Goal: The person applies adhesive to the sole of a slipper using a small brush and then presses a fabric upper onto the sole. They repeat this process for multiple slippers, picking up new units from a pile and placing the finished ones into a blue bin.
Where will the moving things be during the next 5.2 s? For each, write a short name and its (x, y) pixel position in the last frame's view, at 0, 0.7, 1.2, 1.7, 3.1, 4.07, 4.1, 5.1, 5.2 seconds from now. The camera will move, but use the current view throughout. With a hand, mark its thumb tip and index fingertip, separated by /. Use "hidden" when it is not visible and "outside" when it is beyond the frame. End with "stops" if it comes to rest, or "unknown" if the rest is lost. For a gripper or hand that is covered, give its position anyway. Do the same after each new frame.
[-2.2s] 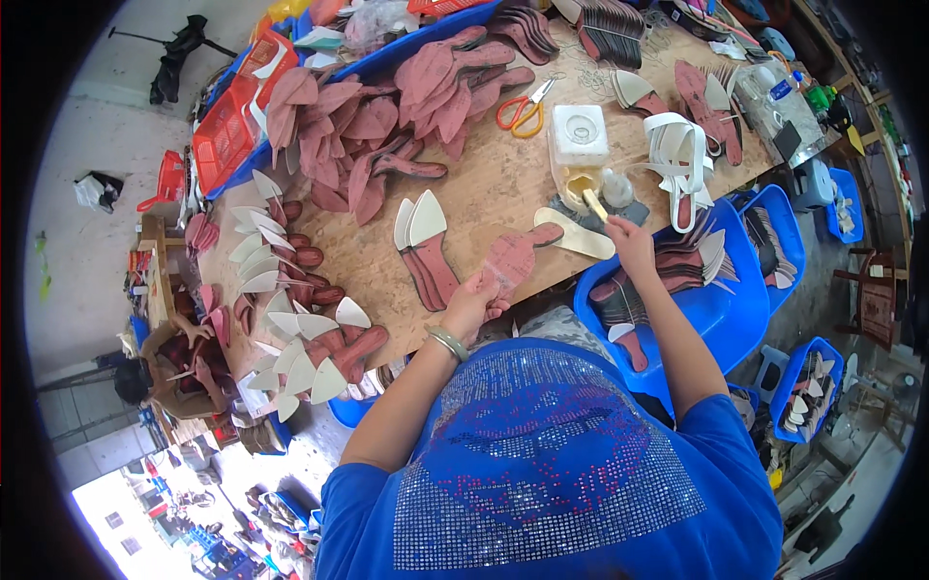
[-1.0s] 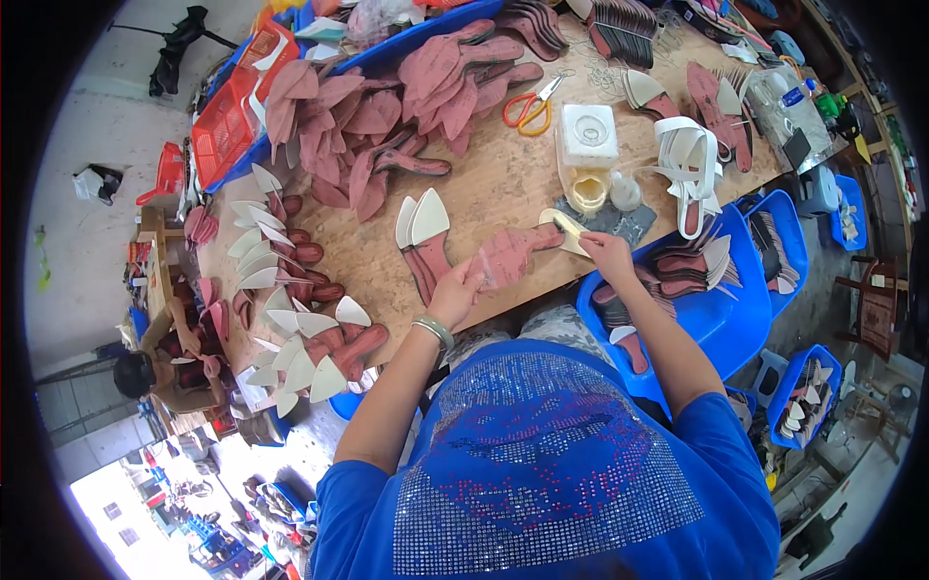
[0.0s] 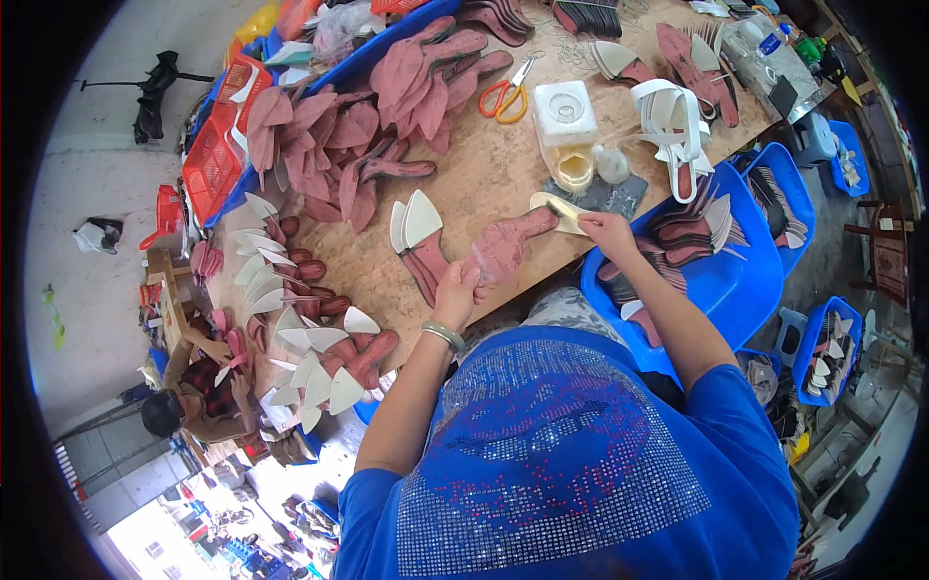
small glue brush: (569, 213) (533, 252) (581, 169) (586, 214) (542, 229) (570, 212) (569, 219) (506, 246) (513, 243)
pink insole with white pointed toe: (505, 244) (506, 237) (519, 241) (520, 246) (516, 245) (518, 244) (518, 244) (524, 237) (523, 238)
left hand: (478, 269)/(480, 268) (503, 272)/(473, 241) (490, 257)/(494, 266) (489, 261)/(498, 270) (488, 258)/(495, 271) (484, 257)/(494, 265) (484, 257)/(494, 266) stops
right hand: (582, 223)/(582, 217) (568, 261)/(558, 256) (590, 177)/(592, 176) (609, 221)/(605, 223) (560, 238)/(558, 232) (585, 228)/(584, 222) (587, 235)/(586, 229) (532, 256)/(529, 256) (535, 251)/(534, 246)

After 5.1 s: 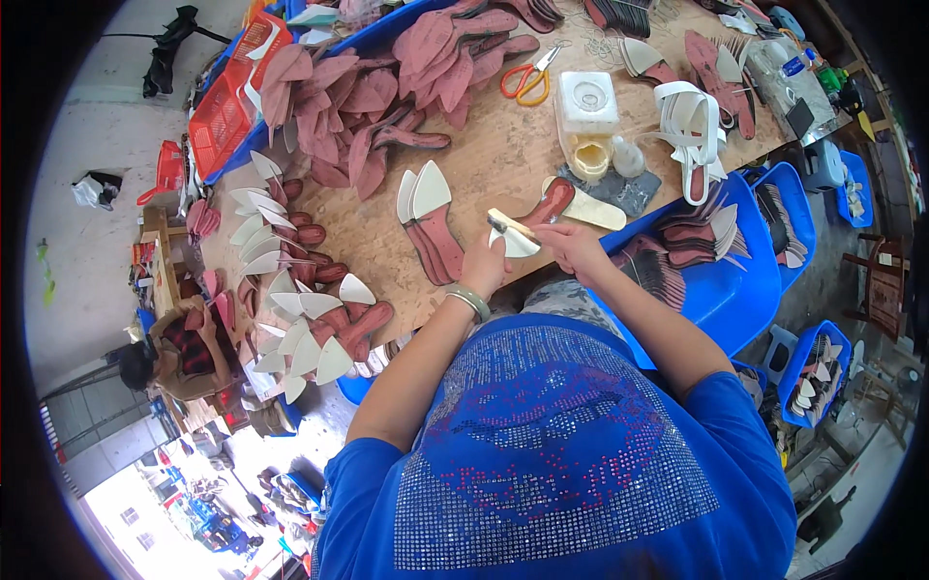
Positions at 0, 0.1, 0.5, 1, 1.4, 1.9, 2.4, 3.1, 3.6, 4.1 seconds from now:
small glue brush: (515, 226) (523, 223) (511, 218) (565, 169) (606, 188) (615, 196) (604, 167) (606, 186) (582, 211) (578, 220)
pink insole with white pointed toe: (534, 219) (534, 220) (509, 222) (359, 154) (379, 136) stops
pink insole with white pointed toe: (434, 219) (434, 219) (434, 219) (434, 219) (434, 219) (442, 223) (465, 216) (529, 224) (514, 229) (509, 227)
left hand: (501, 237)/(511, 241) (499, 239)/(506, 242) (473, 244)/(479, 245) (343, 190)/(333, 170) (378, 199)/(369, 183) (445, 168)/(442, 159) (442, 218)/(440, 218) (512, 240)/(517, 245) (487, 249)/(494, 248) (483, 248)/(493, 248)
right hand: (542, 239)/(537, 238) (545, 234)/(544, 229) (539, 235)/(538, 221) (589, 192)/(591, 180) (628, 220)/(629, 211) (632, 225)/(634, 216) (617, 181)/(619, 177) (618, 207)/(619, 196) (604, 239)/(601, 232) (595, 244)/(595, 236)

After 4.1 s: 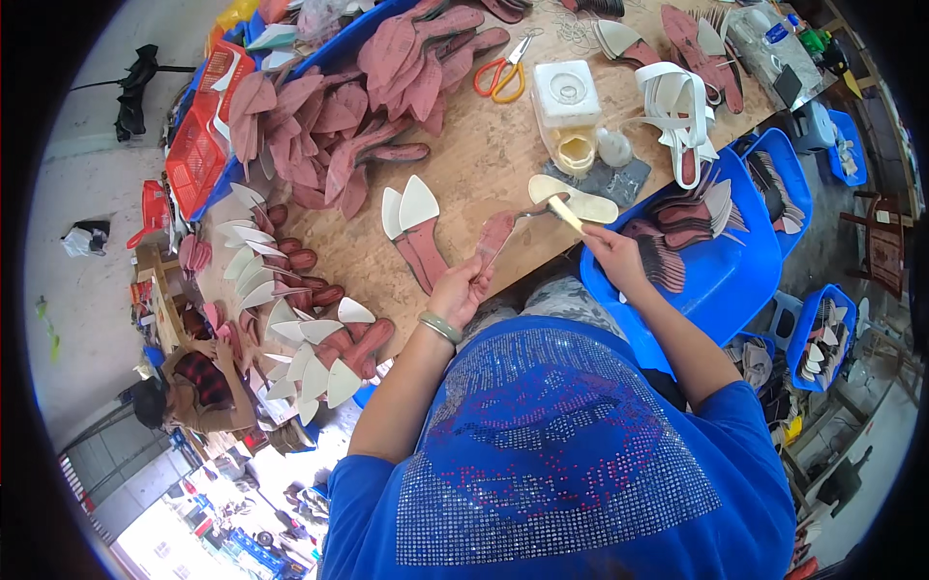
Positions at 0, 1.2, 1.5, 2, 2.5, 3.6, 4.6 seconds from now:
small glue brush: (569, 217) (565, 203) (573, 219) (535, 236) (581, 154) (579, 201) (519, 226)
pink insole with white pointed toe: (499, 232) (507, 231) (511, 227) (504, 223) (521, 229) stops
right hand: (588, 241)/(588, 232) (584, 215)/(582, 210) (588, 239)/(588, 231) (571, 255)/(560, 249) (593, 164)/(596, 161) (596, 213)/(596, 208) (542, 239)/(540, 229)

